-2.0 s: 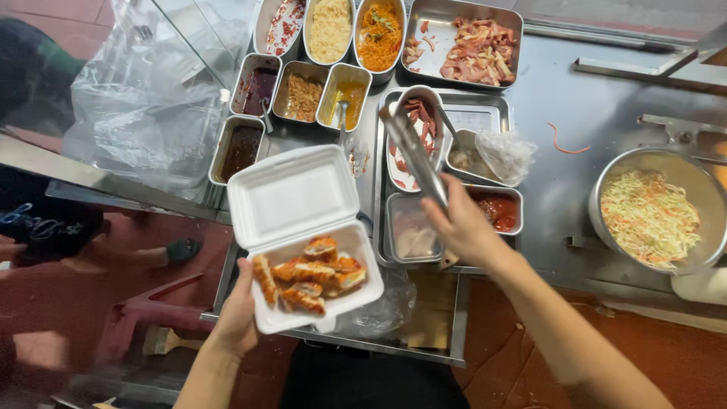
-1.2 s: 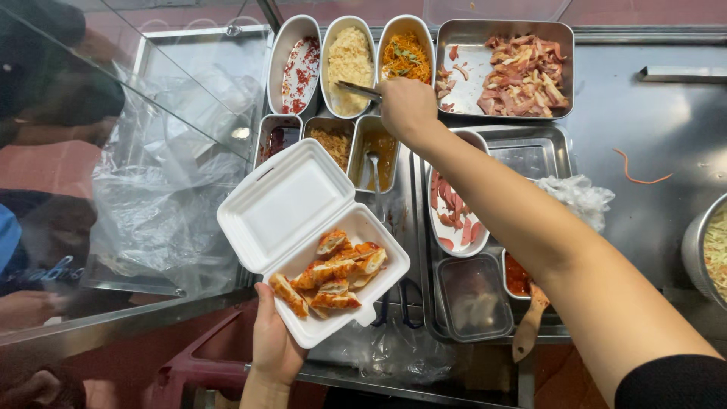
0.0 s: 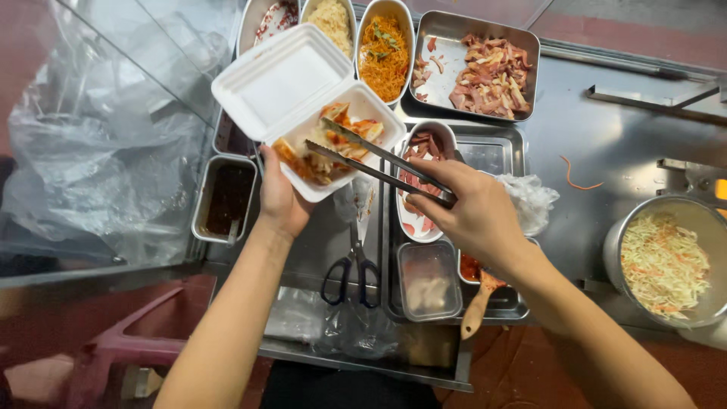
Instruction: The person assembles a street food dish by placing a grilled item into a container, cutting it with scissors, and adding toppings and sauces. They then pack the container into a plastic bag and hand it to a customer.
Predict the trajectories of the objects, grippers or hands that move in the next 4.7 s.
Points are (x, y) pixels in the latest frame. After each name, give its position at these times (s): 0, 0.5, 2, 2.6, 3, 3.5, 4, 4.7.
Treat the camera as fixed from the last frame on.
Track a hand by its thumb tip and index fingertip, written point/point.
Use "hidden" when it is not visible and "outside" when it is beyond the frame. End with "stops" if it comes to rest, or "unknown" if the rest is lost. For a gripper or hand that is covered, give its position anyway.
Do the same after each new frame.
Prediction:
white foam clamshell container: (309, 111) (300, 126) (296, 159) (311, 141) (314, 137) (310, 130) (307, 136) (286, 165)
metal tongs: (384, 166) (430, 93) (410, 78) (420, 63) (425, 51) (417, 76) (418, 72) (414, 107)
portion of pale shredded topping: (318, 142) (309, 167) (299, 198) (313, 179) (317, 173) (316, 171) (313, 174) (291, 209)
left hand: (262, 144)/(306, 123) (257, 156)/(294, 137) (247, 189)/(285, 171) (260, 172)/(298, 152) (266, 166)/(304, 146) (264, 164)/(300, 143) (261, 169)/(297, 149) (236, 203)/(275, 180)
right hand: (409, 198)/(411, 158) (447, 123)/(457, 93) (419, 95)/(423, 78) (435, 93)/(442, 74) (439, 89)/(448, 67) (434, 110)/(438, 92) (430, 103)/(437, 87) (427, 132)/(435, 112)

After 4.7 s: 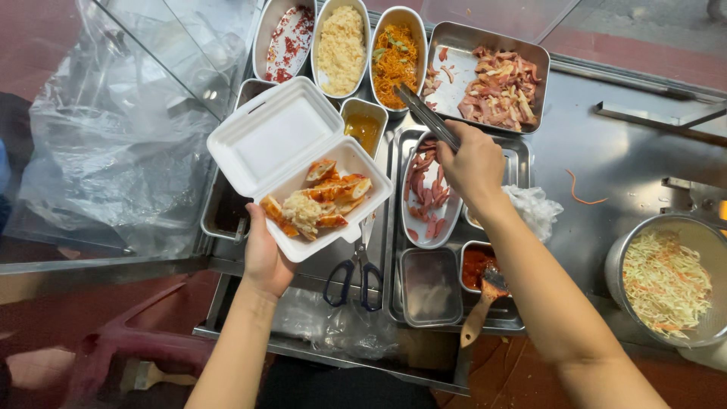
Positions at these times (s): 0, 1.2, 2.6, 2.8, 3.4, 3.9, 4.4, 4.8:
white foam clamshell container: (300, 168) (307, 198) (326, 182) (331, 165) (349, 156) (325, 157) (304, 174) (313, 179)
metal tongs: (427, 117) (423, 204) (440, 181) (462, 199) (450, 248) (439, 263) (435, 276) (464, 229)
portion of pale shredded topping: (302, 211) (310, 252) (329, 227) (340, 207) (351, 206) (329, 210) (309, 218) (319, 223)
portion of red sausage slices: hidden (434, 153) (428, 143) (441, 143) (391, 194) (356, 179) (335, 188) (344, 193)
left hand: (249, 203)/(288, 183) (254, 244)/(289, 217) (276, 218)/(307, 198) (290, 202)/(319, 185) (298, 194)/(343, 179) (276, 203)/(312, 179) (255, 215)/(290, 190) (267, 219)/(299, 194)
right hand: (440, 142)/(448, 122) (420, 229)/(442, 215) (446, 213)/(454, 188) (469, 235)/(480, 205) (471, 299)/(477, 252) (461, 306)/(461, 265) (468, 319)/(460, 278) (485, 274)/(488, 237)

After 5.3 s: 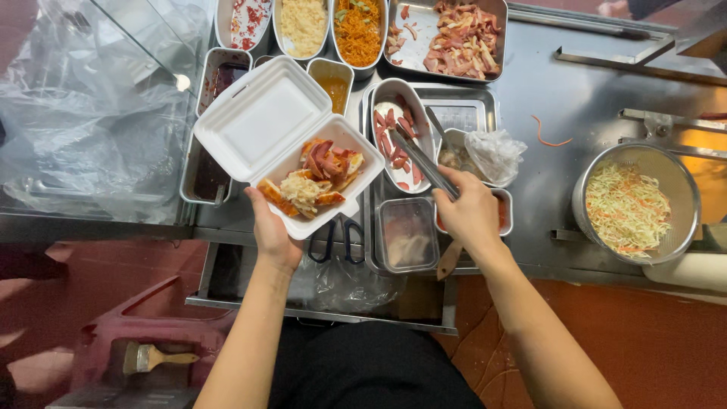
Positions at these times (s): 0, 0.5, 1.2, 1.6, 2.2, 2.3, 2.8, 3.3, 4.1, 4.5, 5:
white foam clamshell container: (290, 147) (299, 142) (268, 233) (277, 190) (351, 185) (395, 187) (499, 202) (522, 213) (547, 222) (531, 215) (524, 209)
metal tongs: (425, 162) (389, 199) (340, 110) (410, 168) (409, 163) (409, 162) stops
white sauce squeeze bottle: (687, 270) (687, 270) (687, 270) (687, 270) (687, 270) (687, 270) (711, 270) outside outside outside outside
portion of pale shredded topping: (300, 191) (309, 185) (257, 282) (274, 247) (343, 238) (383, 243) (473, 247) (509, 255) (528, 269) (511, 260) (500, 254)
portion of red sausage slices: (325, 160) (337, 154) (295, 262) (313, 221) (384, 218) (424, 225) (523, 247) (552, 255) (578, 277) (561, 269) (549, 261)
left hand: (247, 189)/(279, 164) (255, 184)/(291, 163) (206, 268)/(244, 250) (219, 240)/(257, 213) (297, 223)/(328, 202) (341, 219)/(370, 203) (442, 211)/(468, 213) (477, 223)/(493, 222) (496, 230)/(514, 224) (481, 221)/(507, 223) (468, 212)/(492, 215)
right hand: (436, 189)/(440, 165) (419, 242)/(418, 201) (367, 142)/(366, 112) (419, 204)/(433, 172) (453, 188)/(455, 176) (596, 223)/(593, 215) outside/(683, 240) outside outside outside outside

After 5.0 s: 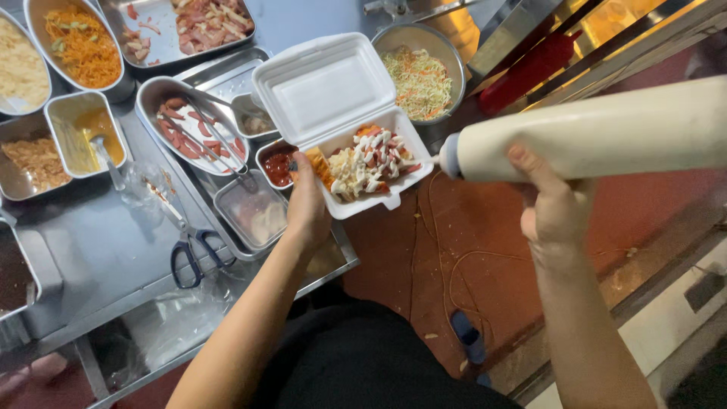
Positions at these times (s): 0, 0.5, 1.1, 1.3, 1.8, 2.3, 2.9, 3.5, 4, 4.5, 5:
white foam clamshell container: (342, 125) (351, 126) (285, 125) (288, 129) (251, 159) (241, 235) (235, 276) (367, 288) (353, 299) (246, 375) (247, 302)
white sauce squeeze bottle: (585, 139) (513, 137) (496, 91) stops
clear plastic bag: (199, 318) (199, 318) (199, 318) (199, 318) (199, 318) (199, 318) (199, 318) (199, 318) (199, 318) (232, 321) (213, 333)
steel drawer: (204, 324) (204, 324) (204, 324) (204, 324) (204, 324) (204, 324) (204, 324) (215, 311) (223, 335) stops
portion of pale shredded topping: (350, 173) (352, 174) (310, 177) (316, 175) (316, 200) hidden hidden hidden hidden hidden hidden
portion of red sausage slices: (386, 153) (394, 154) (340, 142) (345, 133) (326, 138) hidden hidden hidden hidden hidden hidden
left hand: (297, 155)/(327, 147) (302, 156)/(329, 147) (253, 182)/(278, 160) (261, 184)/(281, 159) (259, 289)/(254, 229) (188, 234)/(224, 220) (208, 275)/(207, 254) (256, 317)/(247, 316) (270, 343)/(247, 332) (188, 294)/(199, 283) (178, 341)/(199, 356)
right hand: (520, 146)/(551, 127) (528, 123)/(503, 126) (501, 89)/(464, 116) (429, 148)/(411, 149) (333, 164)/(298, 161) (267, 213)/(261, 227) (283, 265)/(271, 262) (373, 293)/(379, 264) (363, 306)/(368, 277) (260, 367)/(259, 337) (257, 290)/(269, 284)

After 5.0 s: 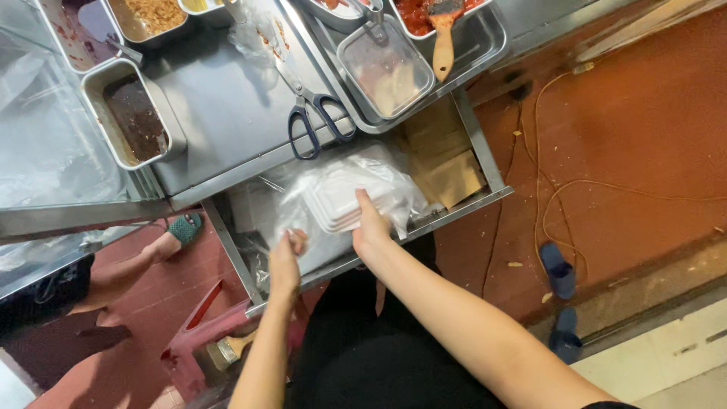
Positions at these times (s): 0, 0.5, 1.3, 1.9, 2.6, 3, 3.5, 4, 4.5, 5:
white foam clamshell container: (346, 195) (340, 179) (151, 311) outside hidden hidden hidden hidden hidden hidden
clear plastic bag: (346, 199) (326, 192) outside outside hidden hidden hidden hidden hidden hidden
steel drawer: (352, 204) (352, 204) (352, 204) (352, 204) (357, 207) (325, 174) (321, 156) stops
steel cabinet door: hidden hidden hidden hidden hidden hidden (336, 164) (315, 202) (339, 273) (334, 275)
left hand: (283, 224)/(302, 242) (262, 204)/(274, 202) outside/(37, 323) outside (366, 266)/(369, 257) (321, 215)/(312, 194) (397, 203)/(387, 188) (360, 179)/(354, 165) (334, 227)/(328, 222) (328, 236)/(322, 234)
right hand: (359, 183)/(367, 181) (385, 194)/(419, 182) (303, 244)/(282, 219) (371, 160)/(360, 155) (496, 206)/(488, 205) (460, 160)/(441, 135) (429, 138)/(425, 117) (450, 177)/(444, 178) (335, 160)/(332, 154) (308, 145)/(308, 142)

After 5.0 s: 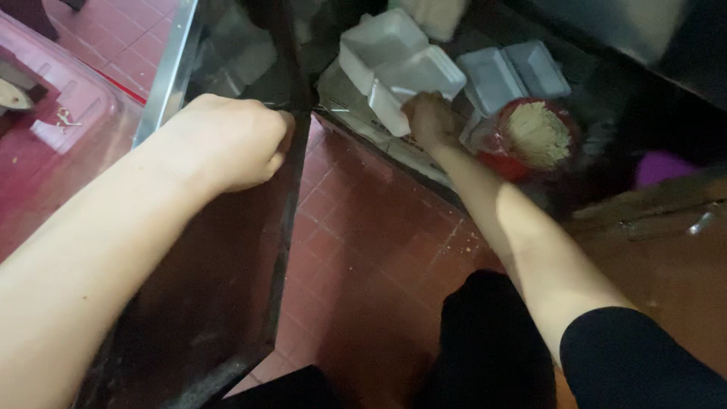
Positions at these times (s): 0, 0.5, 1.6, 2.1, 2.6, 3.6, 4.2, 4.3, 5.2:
steel drawer: outside outside outside outside outside (417, 97) (436, 173) stops
steel cabinet door: (210, 227) (214, 199) (263, 121) hidden hidden hidden hidden hidden hidden
white foam clamshell container: (400, 70) (383, 210) (443, 253) hidden hidden hidden outside outside hidden
wooden skewers: hidden hidden hidden outside hidden outside (408, 236) (373, 201) hidden
left hand: (272, 150)/(273, 142) (318, 183)/(327, 177) (357, 240)/(393, 237) unknown
right hand: (400, 103)/(403, 103) (377, 199)/(367, 192) (540, 121)/(547, 125) outside unknown

